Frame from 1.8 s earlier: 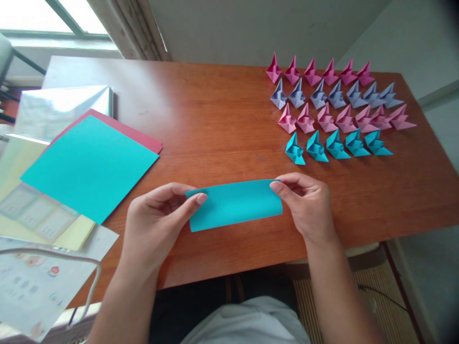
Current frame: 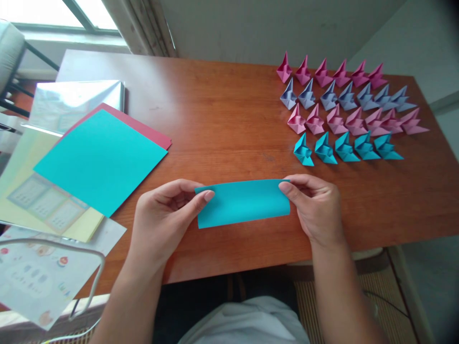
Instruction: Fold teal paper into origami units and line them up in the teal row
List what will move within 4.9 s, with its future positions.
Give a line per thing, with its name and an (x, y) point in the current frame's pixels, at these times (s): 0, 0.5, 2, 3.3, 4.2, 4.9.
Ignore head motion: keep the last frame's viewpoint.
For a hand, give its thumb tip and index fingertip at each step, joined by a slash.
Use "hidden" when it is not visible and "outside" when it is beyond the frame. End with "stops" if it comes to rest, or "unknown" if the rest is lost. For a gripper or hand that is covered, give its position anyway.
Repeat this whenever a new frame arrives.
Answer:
folded teal paper: (243, 203) (244, 203) (243, 203) (239, 196) (240, 198) (236, 193)
left hand: (216, 194)/(204, 196) (215, 193)/(204, 196) (213, 194)/(207, 196) (206, 185)/(207, 179) (227, 202)/(232, 202) (239, 273)/(242, 208)
right hand: (277, 185)/(280, 183) (277, 186)/(281, 183) (276, 185)/(280, 183) (263, 180)/(266, 181) (251, 194)/(245, 202) (255, 238)/(227, 206)

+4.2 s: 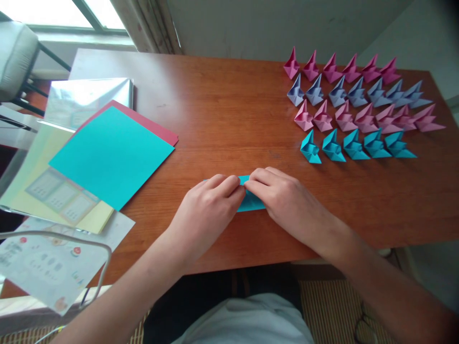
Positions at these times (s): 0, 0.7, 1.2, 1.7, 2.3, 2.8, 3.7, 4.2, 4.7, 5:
folded teal paper: (245, 195) (242, 190) (242, 191) (240, 192) (241, 194) (240, 192) (241, 195) (239, 192) (242, 232) (254, 216)
left hand: (232, 198)/(237, 198) (243, 269)/(246, 205) (244, 269)/(245, 202) (236, 266)/(243, 204) (255, 286)/(231, 218) (261, 268)/(246, 214) (229, 259)/(212, 216) (234, 231)/(245, 215) (223, 219)/(235, 206) (221, 220)/(233, 205)
right hand: (256, 191)/(250, 199) (260, 234)/(233, 202) (299, 233)/(282, 199) (269, 234)/(249, 210) (260, 237)/(244, 210) (291, 232)/(272, 208) (275, 216)/(273, 201) (265, 213)/(256, 202) (255, 280)/(243, 275) (277, 243)/(266, 248)

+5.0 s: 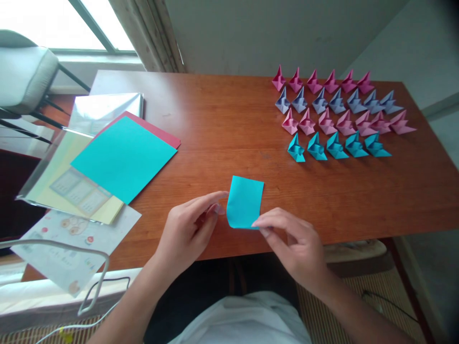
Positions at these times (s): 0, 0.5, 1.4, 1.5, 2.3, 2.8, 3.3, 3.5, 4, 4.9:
folded teal paper: (245, 205) (253, 197) (254, 215) (254, 215) (254, 217) (255, 216) (259, 178) (256, 179) (258, 208) (258, 208)
left hand: (216, 210)/(228, 197) (239, 207)/(236, 210) (239, 215)/(240, 200) (242, 213)/(240, 193) (245, 206)/(246, 205) (246, 206)/(247, 205) (250, 203)/(254, 185) (249, 196)/(249, 187) (252, 198)/(254, 196) (253, 198)/(254, 199)
right hand: (264, 228)/(254, 231) (275, 199)/(274, 194) (259, 200)/(258, 200) (258, 201)/(259, 202) (258, 201)/(259, 205) (259, 201)/(260, 206) (254, 201)/(247, 190) (255, 203)/(242, 195) (259, 192)/(262, 194) (259, 194)/(261, 200)

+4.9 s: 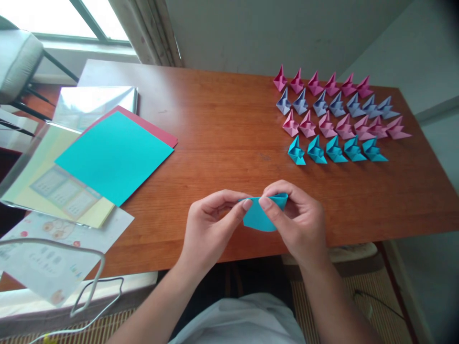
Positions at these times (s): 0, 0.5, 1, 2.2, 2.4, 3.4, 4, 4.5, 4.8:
folded teal paper: (260, 214) (257, 210) (254, 211) (240, 201) (238, 198) (227, 195) (240, 202) (251, 216) (242, 210)
left hand: (254, 203)/(256, 204) (245, 204)/(248, 202) (244, 202)/(243, 200) (229, 189)/(228, 188) (226, 185)/(223, 185) (212, 180)/(207, 180) (224, 192)/(223, 193) (235, 202)/(234, 207) (227, 195)/(225, 200)
right hand: (261, 199)/(263, 205) (271, 197)/(270, 199) (270, 193)/(269, 195) (255, 192)/(250, 196) (252, 191)/(248, 197) (246, 196)/(243, 200) (259, 198)/(262, 213) (261, 189)/(259, 200) (255, 194)/(256, 206)

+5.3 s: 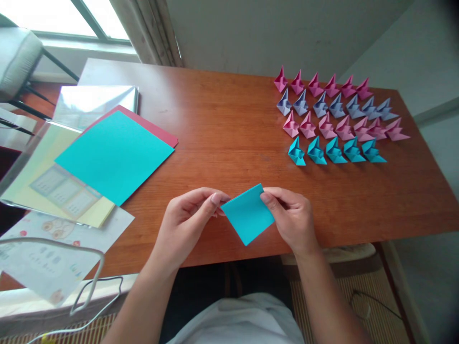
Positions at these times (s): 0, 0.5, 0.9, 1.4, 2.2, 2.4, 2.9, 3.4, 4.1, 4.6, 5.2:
folded teal paper: (249, 214) (246, 227) (243, 234) (242, 235) (228, 223) (233, 216) (241, 194) (241, 194) (240, 196) stops
left hand: (225, 197)/(230, 202) (235, 208)/(238, 210) (235, 212)/(240, 212) (234, 217)/(237, 211) (225, 195)/(228, 196) (226, 192)/(232, 195) (230, 197)/(235, 184) (229, 200)/(232, 183) (228, 197)/(233, 180) (227, 198)/(233, 182) (224, 199)/(234, 183)
right hand: (259, 196)/(255, 200) (252, 206)/(245, 209) (249, 210)/(242, 214) (246, 216)/(241, 220) (229, 246)/(238, 192) (236, 227)/(235, 193) (258, 183)/(257, 186) (260, 183)/(262, 187) (264, 195)/(251, 185) (256, 211)/(242, 211) (256, 212)/(242, 213)

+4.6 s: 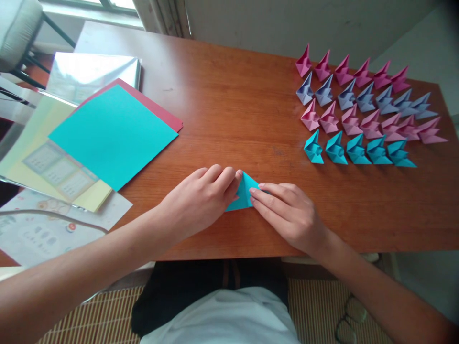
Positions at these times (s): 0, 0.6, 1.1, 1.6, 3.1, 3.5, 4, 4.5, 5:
folded teal paper: (244, 192) (244, 192) (244, 192) (246, 192) (247, 192) (249, 189) (253, 193) stops
left hand: (232, 192)/(240, 175) (229, 192)/(240, 176) (233, 193)/(240, 178) (234, 202)/(246, 188) (237, 203)/(248, 188) (238, 205)/(247, 190) (232, 207)/(247, 189) stops
right hand: (262, 208)/(248, 207) (262, 210)/(247, 210) (263, 210)/(250, 207) (262, 210)/(251, 203) (263, 211)/(249, 206) (264, 211)/(249, 208) (246, 168)/(255, 171) (252, 176)/(269, 175) (281, 197)/(300, 199)

